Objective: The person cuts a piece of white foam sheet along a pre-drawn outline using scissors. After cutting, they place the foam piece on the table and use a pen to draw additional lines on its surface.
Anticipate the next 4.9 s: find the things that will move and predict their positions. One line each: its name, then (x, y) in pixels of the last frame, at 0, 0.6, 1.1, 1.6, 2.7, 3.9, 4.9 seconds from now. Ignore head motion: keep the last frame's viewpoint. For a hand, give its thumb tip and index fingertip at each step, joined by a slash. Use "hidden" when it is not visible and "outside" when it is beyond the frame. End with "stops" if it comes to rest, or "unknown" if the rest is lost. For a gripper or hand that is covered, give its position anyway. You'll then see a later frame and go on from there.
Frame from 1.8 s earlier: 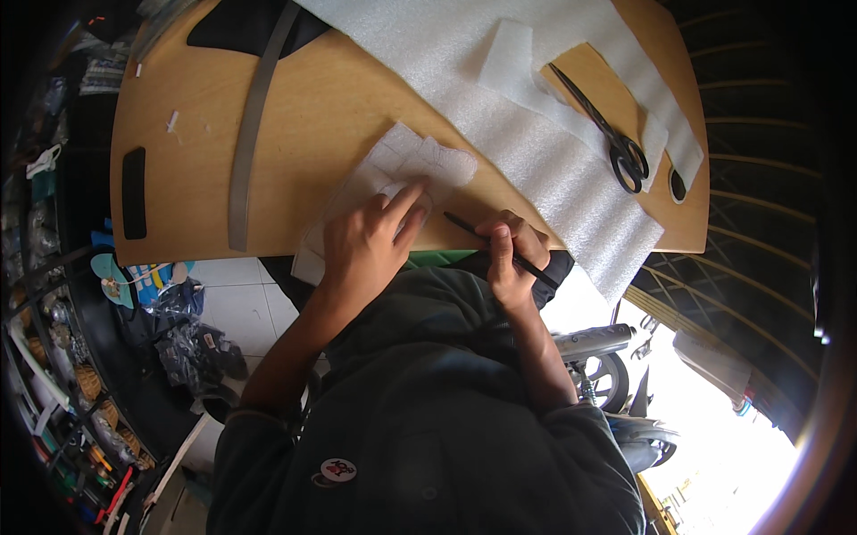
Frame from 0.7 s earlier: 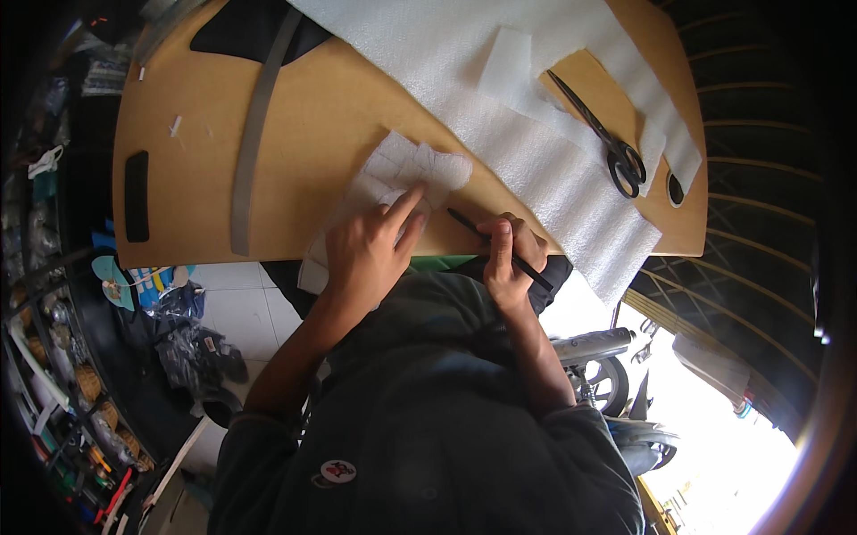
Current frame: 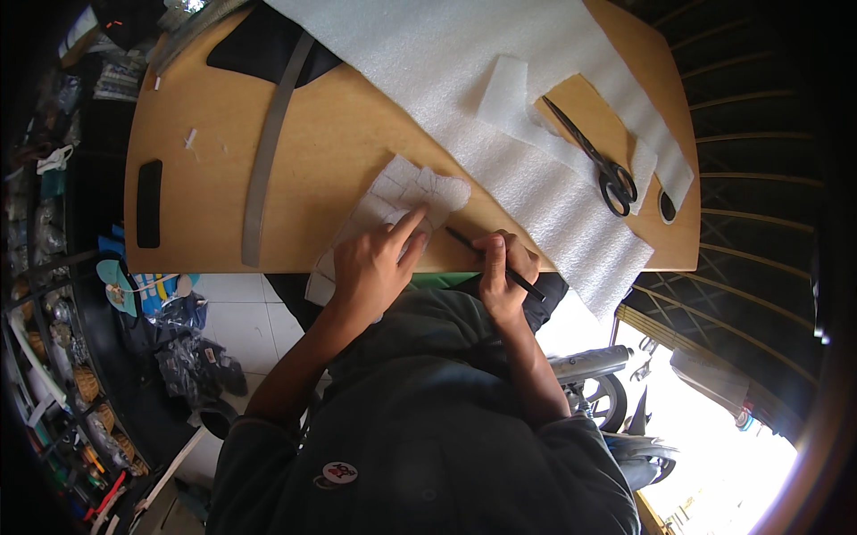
black pen: (494, 262) (494, 259) (498, 243) (496, 239) (508, 248) (484, 250) (501, 248)
left hand: (421, 237)/(422, 210) (424, 237)/(424, 209) (419, 250)/(430, 218) (421, 250)/(431, 217) (420, 249)/(430, 217) (424, 261)/(418, 235) (425, 260)/(420, 234)
right hand: (495, 232)/(480, 243) (492, 228)/(478, 240) (487, 213)/(479, 226) (490, 208)/(480, 220) (498, 214)/(490, 234) (468, 226)/(467, 239) (490, 214)/(485, 232)

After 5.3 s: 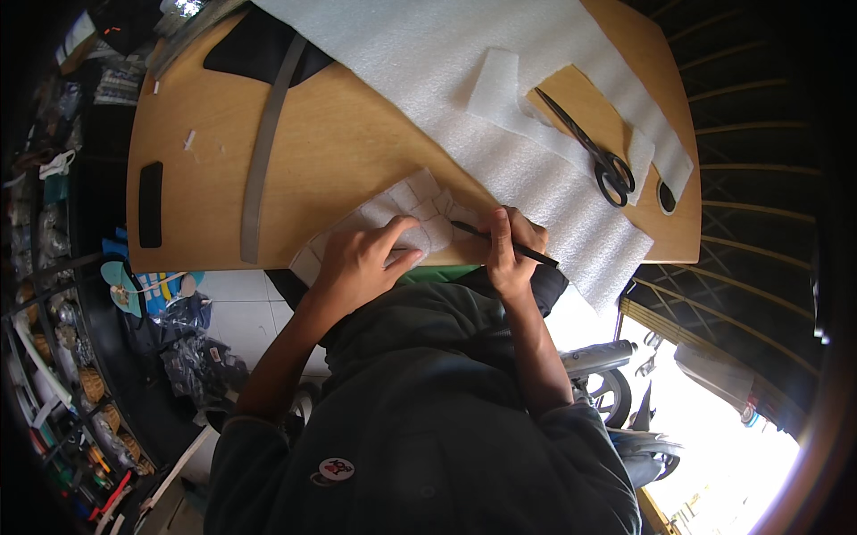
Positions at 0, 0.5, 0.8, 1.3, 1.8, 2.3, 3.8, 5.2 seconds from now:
black pen: (503, 242) (473, 242) (469, 241) (481, 237) (485, 238) (487, 239) (487, 233) (496, 244)
left hand: (420, 254)/(414, 228) (417, 256)/(405, 243) stops
right hand: (492, 208)/(485, 227) (456, 214)/(467, 233) (451, 212)/(463, 234) (465, 204)/(465, 223) (473, 202)/(470, 221) (480, 203)/(475, 223) (479, 200)/(475, 221) (493, 209)/(481, 225)

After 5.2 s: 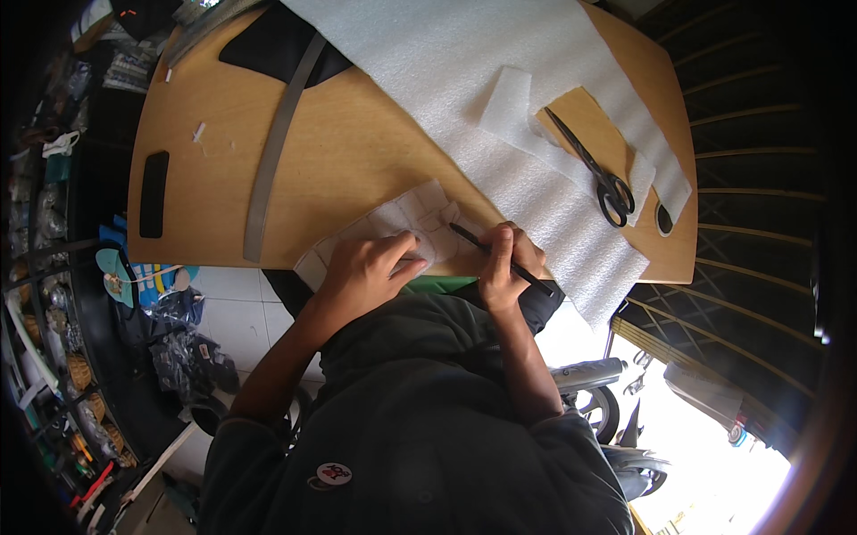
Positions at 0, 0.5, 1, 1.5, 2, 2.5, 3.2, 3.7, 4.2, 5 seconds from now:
black pen: (499, 258) (481, 250) (468, 257) (472, 253) (482, 247) (479, 251) (486, 246) (487, 245) (476, 250) (475, 253)
right hand: (499, 224)/(485, 239) (463, 225)/(466, 235) (454, 229)/(461, 245) (458, 225)/(461, 238) (467, 220)/(468, 235) (473, 217)/(471, 232) (476, 213)/(471, 229) (484, 213)/(474, 227) (463, 220)/(468, 240) (461, 223)/(465, 241)

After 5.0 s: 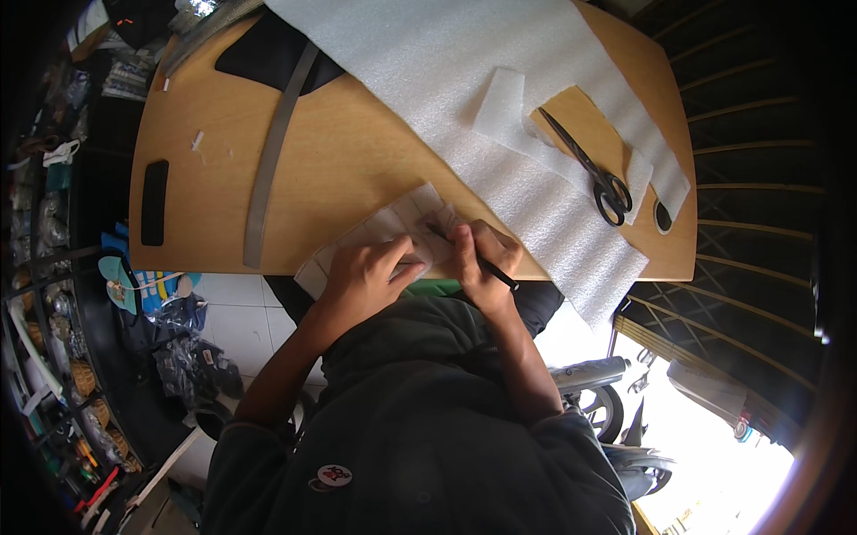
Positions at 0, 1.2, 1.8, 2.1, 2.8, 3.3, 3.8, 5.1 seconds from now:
black pen: (471, 255) (504, 258) (499, 257) (502, 254) (496, 249) (500, 256) (506, 251) (485, 254)
white foam piece with drawn lines: (380, 246) (383, 250) (383, 247) (383, 247) (383, 246) (384, 246) (384, 246) (353, 213)
left hand: (425, 268)/(409, 257) (425, 271)/(409, 258) (425, 268)/(409, 255) (424, 268)/(409, 256) (422, 268)/(408, 256) (426, 267)/(410, 255) (426, 267)/(408, 255) (417, 255)/(416, 238)
right hand: (457, 226)/(461, 244) (502, 226)/(489, 241) (498, 223)/(482, 238) (498, 221)/(486, 233) (489, 215)/(483, 228) (499, 222)/(484, 237) (508, 217)/(493, 234) (475, 225)/(462, 243)

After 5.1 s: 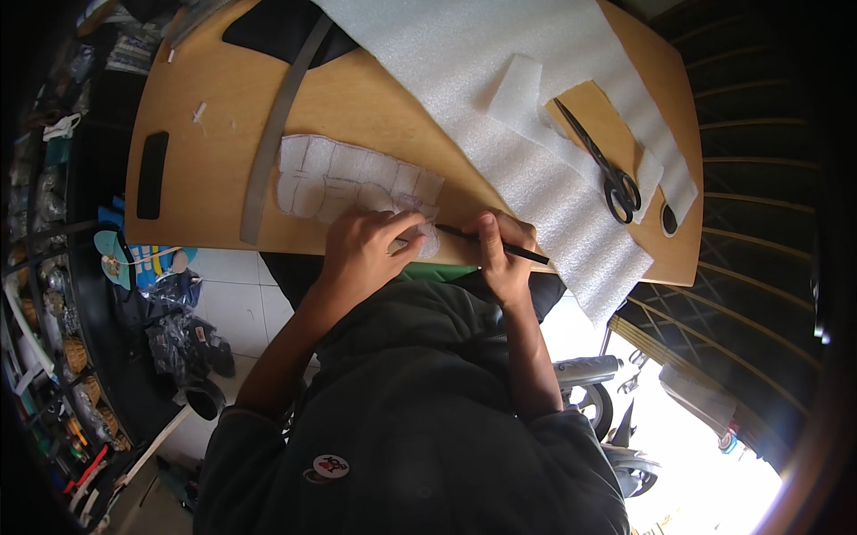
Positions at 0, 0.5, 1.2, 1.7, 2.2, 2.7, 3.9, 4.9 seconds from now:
left hand: (421, 238)/(421, 221) (419, 238)/(432, 212) (420, 237)/(431, 215) (419, 238)/(428, 215) (421, 238)/(430, 214) (420, 238)/(430, 215) (421, 220)/(418, 193) (421, 220)/(420, 192)

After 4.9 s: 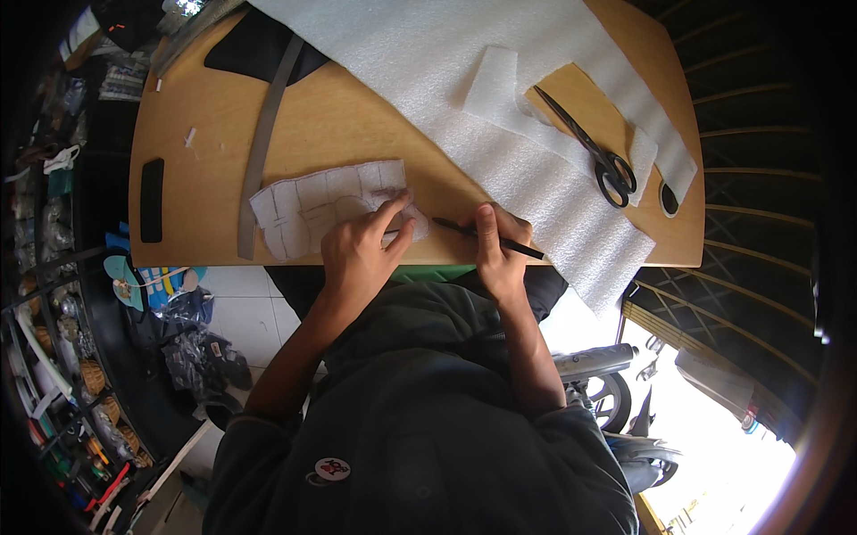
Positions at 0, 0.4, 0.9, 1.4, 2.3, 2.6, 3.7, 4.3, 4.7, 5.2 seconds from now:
black pen: (487, 237) (489, 245) (485, 247) (490, 244) (478, 241) (487, 238) (499, 230) (487, 243) (426, 263) (402, 271)
white foam piece with drawn lines: (339, 210) (337, 210) (338, 210) (339, 212) (341, 205) (341, 206) (349, 202) (366, 204) (374, 201) (372, 200)
left hand: (410, 223)/(406, 195) (410, 222)/(406, 196) (409, 222)/(405, 196) (412, 216)/(403, 190) (416, 197)/(401, 172) (417, 196)/(403, 170) (317, 198)/(312, 182) (299, 244)/(281, 229) (332, 260)/(325, 250) (342, 258)/(327, 248)
right hand: (481, 203)/(464, 223) (479, 210)/(465, 234) (475, 212)/(460, 234) (485, 210)/(466, 227) (464, 211)/(456, 226) (477, 205)/(466, 220) (510, 200)/(482, 214) (502, 213)/(475, 229) (416, 247)/(414, 256) (387, 250)/(392, 265)

